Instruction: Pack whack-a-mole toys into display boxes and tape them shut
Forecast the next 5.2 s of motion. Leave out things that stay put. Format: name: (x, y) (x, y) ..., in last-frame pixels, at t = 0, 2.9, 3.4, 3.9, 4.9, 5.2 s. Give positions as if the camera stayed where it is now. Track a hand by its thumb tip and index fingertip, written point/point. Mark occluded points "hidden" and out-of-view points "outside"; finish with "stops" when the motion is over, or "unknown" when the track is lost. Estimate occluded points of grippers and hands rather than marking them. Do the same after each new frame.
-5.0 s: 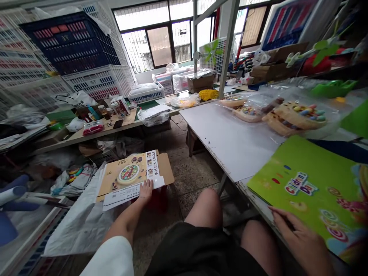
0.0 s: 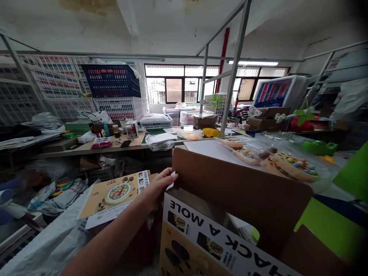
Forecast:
whack-a-mole display box: (230, 230) (248, 243) (243, 250) (255, 259) (270, 271) (269, 274)
left hand: (179, 174)/(178, 173) (191, 215)/(204, 195) (248, 235)/(263, 229) (256, 260)/(285, 259) (272, 274)/(300, 271) outside

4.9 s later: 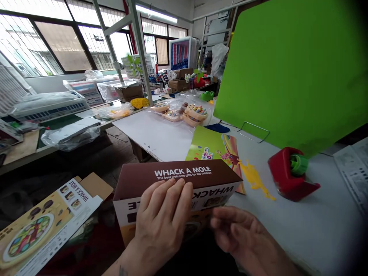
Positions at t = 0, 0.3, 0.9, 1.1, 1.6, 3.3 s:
whack-a-mole display box: (175, 201) (175, 203) (169, 204) (170, 206) (166, 208) (165, 191)
left hand: (176, 202)/(190, 186) (179, 211)/(192, 198) (186, 201)/(185, 188) (179, 199)/(182, 188) (174, 198)/(178, 185) (133, 204)/(134, 208)
right hand: (232, 221)/(218, 211) (208, 224)/(194, 201) (200, 235)/(187, 209) (196, 237)/(181, 206) (176, 257)/(164, 243) (192, 210)/(180, 203)

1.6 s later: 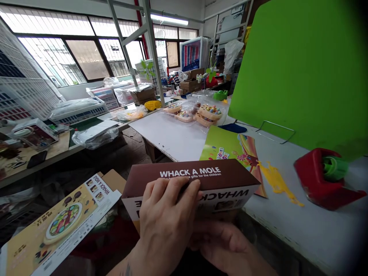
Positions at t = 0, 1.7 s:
whack-a-mole display box: (189, 199) (180, 188)
left hand: (196, 191)/(198, 179) (150, 199)/(152, 203)
right hand: (201, 243)/(188, 231) (208, 208)/(196, 200)

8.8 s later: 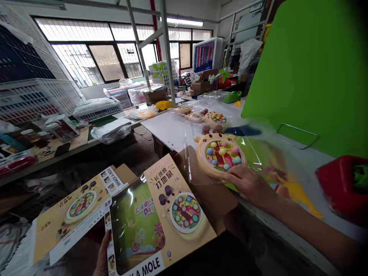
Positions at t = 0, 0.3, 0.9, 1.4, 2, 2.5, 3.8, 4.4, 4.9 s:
whack-a-mole display box: (160, 216) (153, 214) (179, 176) (204, 189) (190, 188) (190, 188) (185, 189) (185, 191) (179, 184)
green Children's Day insert card: (141, 221) (133, 219) (159, 190) hidden hidden hidden hidden hidden hidden
whack-a-mole toy in clear tray: (221, 155) (217, 169) (201, 117) (202, 159) (188, 172) (188, 174) (180, 208) (179, 211) (176, 205)
left hand: (118, 230)/(120, 223) (116, 229)/(118, 222) (141, 210)/(144, 204) unknown
right hand: (235, 177)/(222, 178) (232, 198)/(226, 201) (230, 176)/(251, 144) (229, 201)/(226, 181) (230, 196)/(241, 168) (234, 184)/(230, 173) (221, 174)/(212, 156) (226, 171)/(208, 158) (213, 176)/(209, 161)

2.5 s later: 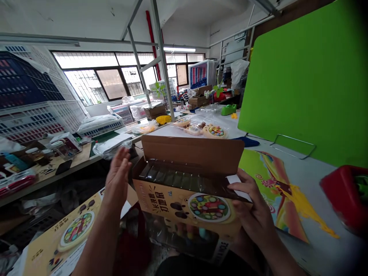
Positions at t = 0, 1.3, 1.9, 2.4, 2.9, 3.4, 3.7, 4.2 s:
whack-a-mole display box: (190, 207) (185, 207) (184, 210) (178, 203) (190, 194) (200, 197) (201, 200) (203, 196)
whack-a-mole toy in clear tray: (187, 192) (181, 231) (181, 234) (177, 227) hidden hidden hidden hidden
left hand: (129, 161)/(126, 150) (156, 193)/(156, 171) (151, 188)/(159, 169) (152, 187)/(155, 168) (197, 189)/(207, 179) (207, 204)/(223, 188) (207, 209)/(223, 194) (214, 203)/(224, 189)
right hand: (232, 201)/(228, 189) (220, 191)/(210, 172) (223, 188)/(206, 175) (212, 193)/(207, 178) (234, 195)/(235, 185) outside outside unknown

